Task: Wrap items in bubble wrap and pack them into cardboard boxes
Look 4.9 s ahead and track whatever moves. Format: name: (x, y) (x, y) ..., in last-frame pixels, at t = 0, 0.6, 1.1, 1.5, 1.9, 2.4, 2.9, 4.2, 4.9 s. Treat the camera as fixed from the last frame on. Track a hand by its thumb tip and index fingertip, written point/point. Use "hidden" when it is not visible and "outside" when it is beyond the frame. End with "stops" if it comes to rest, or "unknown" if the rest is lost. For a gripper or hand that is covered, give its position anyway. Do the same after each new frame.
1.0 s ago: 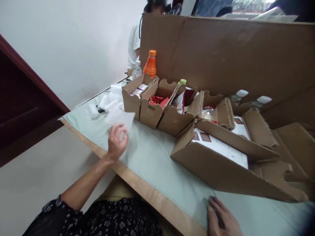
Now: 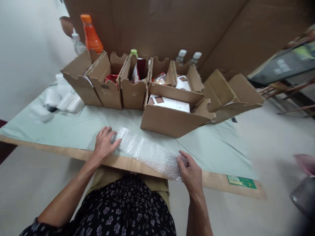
bubble wrap strip: (149, 153) (146, 145) (145, 144) (143, 143) (146, 145) (156, 148) (137, 152) (128, 136) (125, 136)
left hand: (117, 139)/(116, 134) (118, 138)/(112, 123) (135, 151)/(137, 137) (150, 160)/(155, 142) (130, 148)/(134, 138) (133, 140)/(129, 132) (114, 122)/(115, 117) (120, 153)/(121, 141) (120, 148)/(122, 141)
right hand: (179, 158)/(178, 152) (177, 146)/(177, 140) (160, 154)/(162, 143) (153, 149)/(150, 139) (157, 153)/(155, 144) (187, 151)/(187, 146) (159, 168)/(155, 155) (137, 159)/(131, 155) (136, 154)/(131, 149)

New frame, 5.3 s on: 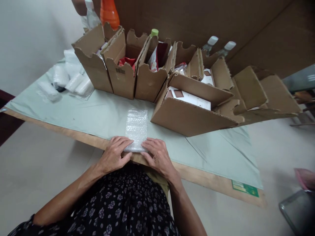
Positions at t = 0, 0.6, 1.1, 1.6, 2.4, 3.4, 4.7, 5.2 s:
bubble wrap strip: (136, 131) (137, 128) (136, 135) (139, 132) (137, 147) (231, 111) (195, 116) (195, 116)
cardboard box with white carton: (193, 109) (193, 109) (193, 109) (193, 109) (193, 109) (193, 109) (158, 118) (158, 112)
left hand: (130, 150)/(135, 142) (129, 135)/(130, 130) (130, 142)/(132, 136) (127, 139)/(126, 132) (138, 147)/(140, 140) (153, 140)/(155, 138) (142, 136)/(135, 115) (135, 138)/(129, 116)
right hand: (142, 151)/(139, 146) (145, 144)/(142, 137) (146, 145)/(144, 141) (144, 140)/(143, 133) (152, 154)/(153, 141) (242, 106)/(242, 108) (188, 137)/(194, 126) (182, 139)/(191, 125)

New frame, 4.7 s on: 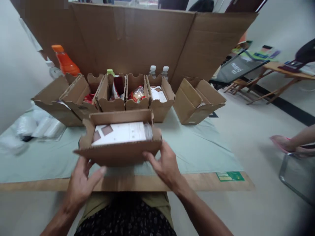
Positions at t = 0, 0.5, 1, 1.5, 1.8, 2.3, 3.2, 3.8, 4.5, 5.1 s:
cardboard box with white carton: (121, 139) (118, 134) (164, 147) (175, 149) (199, 144) (203, 133) (187, 109) (183, 103) (180, 99) (180, 99)
cardboard box with white carton: (159, 97) (159, 97) (159, 97) (159, 97) (159, 97) (159, 97) (159, 97) (159, 97) (160, 98) (189, 152)
left hand: (109, 161)/(101, 142) (101, 165)/(94, 146) (136, 155)/(131, 137) (150, 153)/(143, 138) (171, 143)/(164, 127) (181, 160)/(181, 137) (178, 155)/(174, 134) (177, 155)/(175, 135) (178, 156)/(176, 137) (150, 159)/(142, 137)
right hand: (149, 148)/(152, 136) (144, 152)/(148, 137) (182, 182)/(200, 161) (190, 175)/(192, 154) (205, 170)/(209, 158) (206, 154)/(212, 151) (184, 124)/(192, 126) (175, 123)/(174, 121) (164, 108)/(162, 99) (233, 201)/(260, 181)

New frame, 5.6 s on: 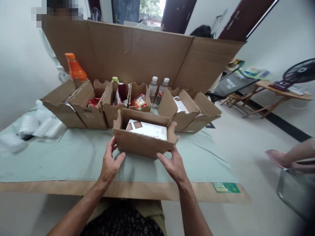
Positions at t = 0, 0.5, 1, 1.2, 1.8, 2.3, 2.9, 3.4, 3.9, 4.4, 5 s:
cardboard box with white carton: (144, 135) (140, 131) (152, 132) (154, 131) (143, 126) stops
bubble wrap strip: hidden hidden (51, 126) (51, 126) (45, 125) (35, 138) (114, 161) (127, 165) (131, 162) (124, 161) (133, 161)
left hand: (123, 152)/(116, 137) (123, 148)/(119, 137) (123, 149)/(121, 139) (126, 151)/(123, 137) (57, 138)/(53, 131) (32, 149)/(32, 152) (95, 166)/(98, 165) (119, 162)/(115, 149) (93, 155)/(92, 155) (95, 157)/(94, 148) (103, 160)/(105, 153)
right hand: (160, 153)/(164, 142) (133, 124)/(127, 120) (156, 129)/(154, 119) (170, 146)/(176, 141) (155, 153)/(162, 147) (158, 152)/(160, 147) (128, 163)/(127, 162) (145, 171)/(144, 171) (168, 166)/(169, 168) (155, 163)/(156, 157) (170, 162)/(169, 157)

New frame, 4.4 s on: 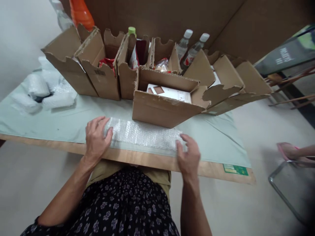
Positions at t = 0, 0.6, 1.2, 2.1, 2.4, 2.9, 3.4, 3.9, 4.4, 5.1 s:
bubble wrap strip: (144, 135) (150, 136) (145, 145) (109, 142) (113, 126) (117, 125) (116, 129) stops
left hand: (111, 127)/(110, 119) (119, 131)/(120, 125) (108, 126)/(107, 124) (103, 136)/(111, 130) (106, 143)/(107, 127) (111, 139)/(110, 124) (107, 147)/(112, 140) (109, 146)/(109, 136) (111, 137)/(112, 130) (104, 137)/(102, 129)
right hand: (174, 141)/(175, 135) (188, 141)/(186, 136) (178, 150)/(177, 147) (118, 173)/(113, 170) (128, 141)/(123, 136) (128, 153)/(120, 147) (125, 148)/(121, 143) (124, 144)/(119, 141) (125, 143)/(120, 137) (124, 138)/(120, 133)

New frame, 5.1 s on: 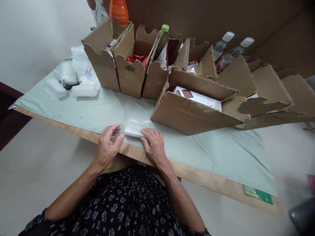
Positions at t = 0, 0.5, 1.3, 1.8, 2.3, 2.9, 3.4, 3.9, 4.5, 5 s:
cardboard box with white carton: (197, 106) (197, 106) (197, 106) (197, 106) (197, 106) (200, 108) (166, 108) (182, 129) (195, 134) (205, 132)
bubble wrap strip: (136, 128) (137, 145) (213, 89) (176, 88) (171, 92) (175, 91) stops
left hand: (124, 134)/(122, 125) (136, 145)/(134, 133) (159, 123)/(153, 104) (161, 129)/(158, 107) (161, 130)/(160, 109) (169, 118)/(163, 94) (144, 127)/(131, 101) (151, 142)/(141, 116) (158, 151)/(151, 126) (170, 163)/(174, 140)
right hand: (142, 138)/(138, 132) (146, 151)/(146, 142) (229, 89)/(229, 82) (185, 79)/(181, 78) (174, 86)/(171, 86) (222, 127)/(228, 117) (192, 147)/(216, 124) (194, 165)/(216, 150) (211, 157)/(227, 144) (233, 147)/(246, 137)

